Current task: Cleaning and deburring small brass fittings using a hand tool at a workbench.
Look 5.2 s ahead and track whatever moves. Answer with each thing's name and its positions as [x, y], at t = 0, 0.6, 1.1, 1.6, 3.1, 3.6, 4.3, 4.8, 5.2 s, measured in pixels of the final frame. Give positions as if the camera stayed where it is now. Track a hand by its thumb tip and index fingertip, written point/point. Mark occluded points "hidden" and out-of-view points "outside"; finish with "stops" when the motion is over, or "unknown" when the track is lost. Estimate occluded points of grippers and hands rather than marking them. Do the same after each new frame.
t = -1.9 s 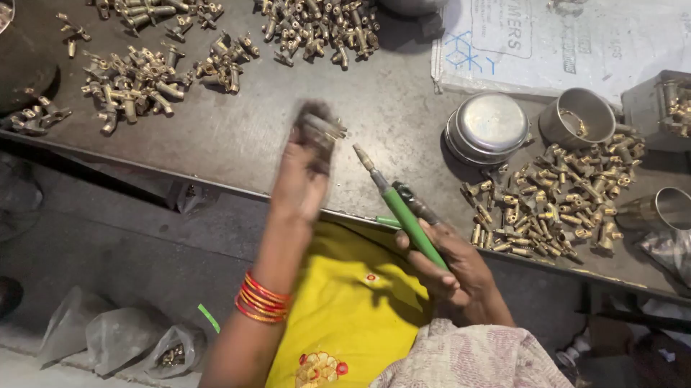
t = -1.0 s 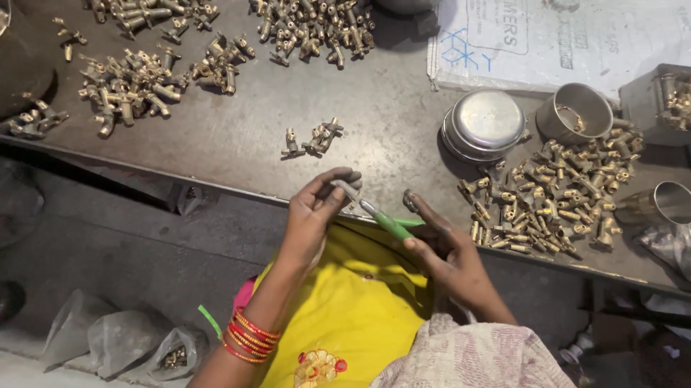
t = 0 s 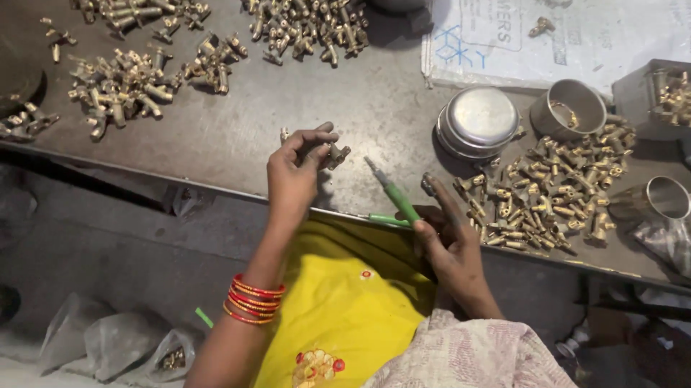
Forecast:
green-handled deburring tool: [397, 197] [388, 197] [392, 211] [382, 207] [369, 276] [377, 201] [366, 200] [386, 197] [388, 222]
flanged brass fitting: [333, 156] [339, 161] [299, 155] [356, 172] hidden [340, 174] [332, 170] [341, 159] [340, 171]
left hand: [324, 149]/[330, 138] [337, 162]/[336, 148] [301, 152]/[281, 119] [358, 181]/[366, 168] [394, 209]/[395, 217] [363, 161]/[356, 164] [314, 142]/[324, 141] [326, 149]/[341, 130] [335, 167]/[339, 144]
right hand: [417, 224]/[432, 180] [403, 222]/[408, 173] [418, 222]/[428, 178] [399, 229]/[419, 173] [385, 191]/[384, 142] [392, 229]/[412, 173] [388, 229]/[414, 172] [404, 223]/[418, 171] [413, 229]/[388, 213]

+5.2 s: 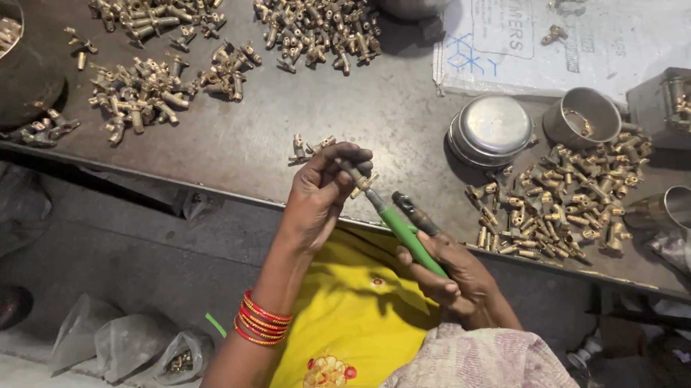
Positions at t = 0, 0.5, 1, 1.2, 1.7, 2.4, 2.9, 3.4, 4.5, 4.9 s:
green-handled deburring tool: [402, 228] [393, 215] [397, 218] [394, 223] [499, 160] [407, 200] [412, 199] [420, 223] [397, 219] [389, 230]
flanged brass fitting: [356, 178] [313, 153] [350, 179] [347, 184] [488, 69] hidden hidden hidden hidden hidden
flanged brass fitting: [322, 144] [322, 144] [322, 144] [322, 144] [322, 144] [365, 159] [362, 164] [375, 177] [350, 180] hidden
left hand: [351, 173]/[355, 151] [308, 150]/[304, 125] [346, 177]/[348, 156] [347, 183]/[348, 163] [323, 146]/[321, 125] [360, 147]/[353, 146] [365, 164]/[353, 139] [384, 175]/[377, 152] [358, 188]/[358, 164] [382, 175]/[390, 168]
right hand: [428, 236]/[402, 219] [416, 240]/[433, 183] [417, 241]/[435, 186] [407, 244]/[418, 194] [511, 180]/[546, 132] [426, 230]/[446, 181] [431, 228]/[431, 182] [443, 251]/[465, 200] [420, 242]/[436, 191] [421, 241]/[429, 163]

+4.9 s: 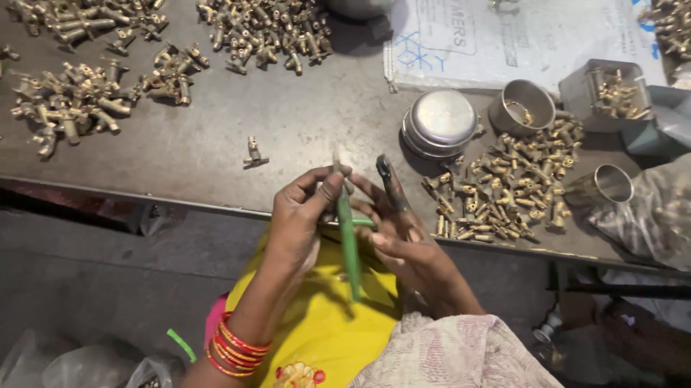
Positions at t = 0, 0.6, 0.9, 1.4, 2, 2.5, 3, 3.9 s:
green-handled deburring tool: [347, 232] [351, 281] [347, 289] [340, 250] [342, 218] [345, 213] [351, 210] [362, 235]
flanged brass fitting: hidden hidden hidden hidden [274, 179] [308, 177] [312, 172] [237, 147]
left hand: [335, 178]/[344, 170] [367, 207]/[372, 213] [369, 208]/[377, 215] [345, 194]/[348, 197] [249, 143]/[274, 146] [281, 154]/[288, 149] [288, 164]/[304, 143] [223, 146]/[204, 118]
right hand: [376, 241]/[381, 163] [353, 211]/[380, 152] [348, 212]/[353, 153] [360, 208]/[373, 147] [365, 250]/[381, 187] [368, 238]/[391, 182] [374, 232]/[383, 183] [386, 247]/[377, 202]

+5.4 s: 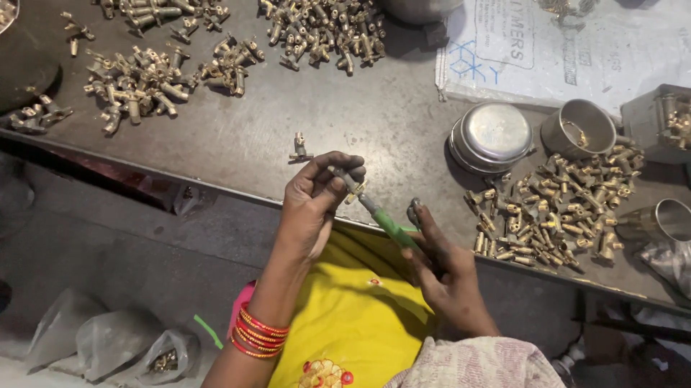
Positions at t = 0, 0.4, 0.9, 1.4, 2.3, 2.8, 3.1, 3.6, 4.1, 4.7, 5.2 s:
green-handled deburring tool: [391, 226] [406, 218] [490, 174] [447, 167] [439, 169] [434, 167] [434, 172] [412, 199] [400, 220] [394, 217] [403, 212]
flanged brass fitting: [348, 182] [363, 195] [642, 18] stops
flanged brass fitting: hidden hidden hidden hidden hidden [374, 133] [379, 119] [369, 169] [360, 177] [353, 169] [312, 194]
left hand: [344, 178]/[345, 157] [343, 178]/[353, 165] [273, 127]/[273, 112] [320, 83]/[305, 55] [379, 92]/[383, 82] [372, 149]/[384, 134] [380, 125]/[383, 114] [363, 171]/[374, 158] [362, 168]/[368, 140] [348, 162]/[355, 141] [319, 182]/[326, 165]
right hand: [409, 253]/[422, 206] [439, 242]/[437, 202] [496, 198]/[540, 165] [457, 194]/[488, 154] [450, 194]/[478, 154] [451, 196]/[477, 154] [450, 200]/[483, 157] [437, 217]/[441, 160] [422, 234]/[426, 186] [412, 234]/[424, 186] [418, 240]/[444, 190]

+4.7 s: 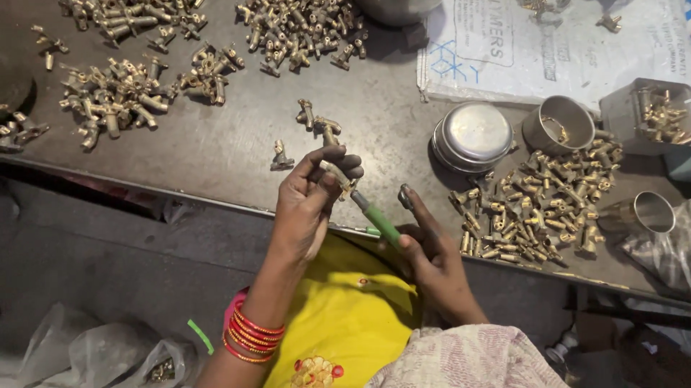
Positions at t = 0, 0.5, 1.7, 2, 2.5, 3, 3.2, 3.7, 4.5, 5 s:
green-handled deburring tool: [381, 223] [390, 217] [374, 227] [359, 264] [369, 279] [367, 286] [362, 283] [354, 283] [357, 224] [375, 218]
flanged brass fitting: [339, 179] [300, 205] [335, 200] [347, 208] hidden hidden hidden hidden [303, 164] [331, 168]
left hand: [333, 172]/[339, 151] [306, 193]/[312, 176] [356, 194]/[361, 183] [370, 202]/[376, 195] [379, 209]/[381, 210] [381, 213]/[387, 215] [377, 209]/[382, 213] [377, 215]/[378, 219] [274, 135]/[298, 135] [320, 155]/[323, 134]
right hand: [399, 239]/[409, 191] [406, 245]/[429, 194] [393, 249]/[404, 192] [387, 245]/[399, 161] [393, 236]/[395, 161] [349, 240]/[390, 147] [375, 219]/[403, 143] [386, 195]/[367, 144] [382, 250]/[395, 193] [396, 238]/[402, 184]

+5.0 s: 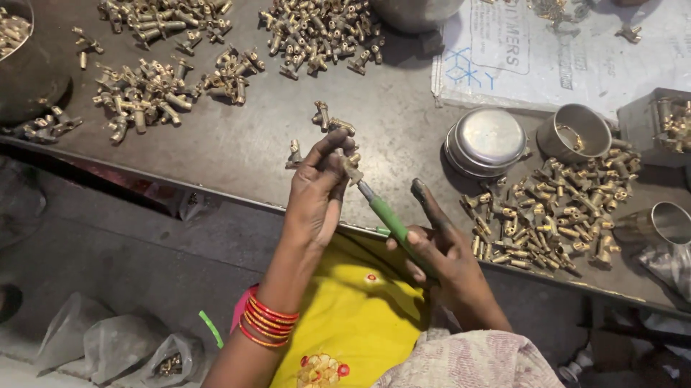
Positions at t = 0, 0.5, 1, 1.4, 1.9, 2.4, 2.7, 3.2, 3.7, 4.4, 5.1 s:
green-handled deburring tool: [391, 219] [394, 222] [395, 222] [395, 226] [502, 181] [435, 201] [401, 200] [405, 203] [401, 221] [372, 272] [381, 290]
flanged brass fitting: [349, 168] [353, 173] [314, 148] [352, 181] [512, 74] hidden hidden hidden hidden hidden hidden
flanged brass fitting: [342, 126] [342, 126] [342, 126] [342, 126] [342, 126] [334, 120] [362, 151] [351, 165] [347, 225] [367, 213] hidden
left hand: [339, 155]/[343, 135] [350, 172]/[352, 146] [309, 150]/[301, 120] [350, 183]/[349, 160] [334, 141]/[337, 119] [343, 128]/[338, 119] [351, 149]/[357, 148] [358, 161]/[343, 138] [340, 217]/[351, 192] [387, 209]/[394, 205] [405, 219]/[411, 222]
right hand: [411, 240]/[419, 186] [417, 231]/[413, 194] [420, 237]/[422, 189] [414, 245]/[426, 198] [518, 194]/[542, 160] [452, 224]/[473, 183] [419, 221]/[437, 174] [424, 227]/[428, 179] [422, 237]/[441, 191] [394, 235]/[424, 156] [383, 218]/[424, 156]

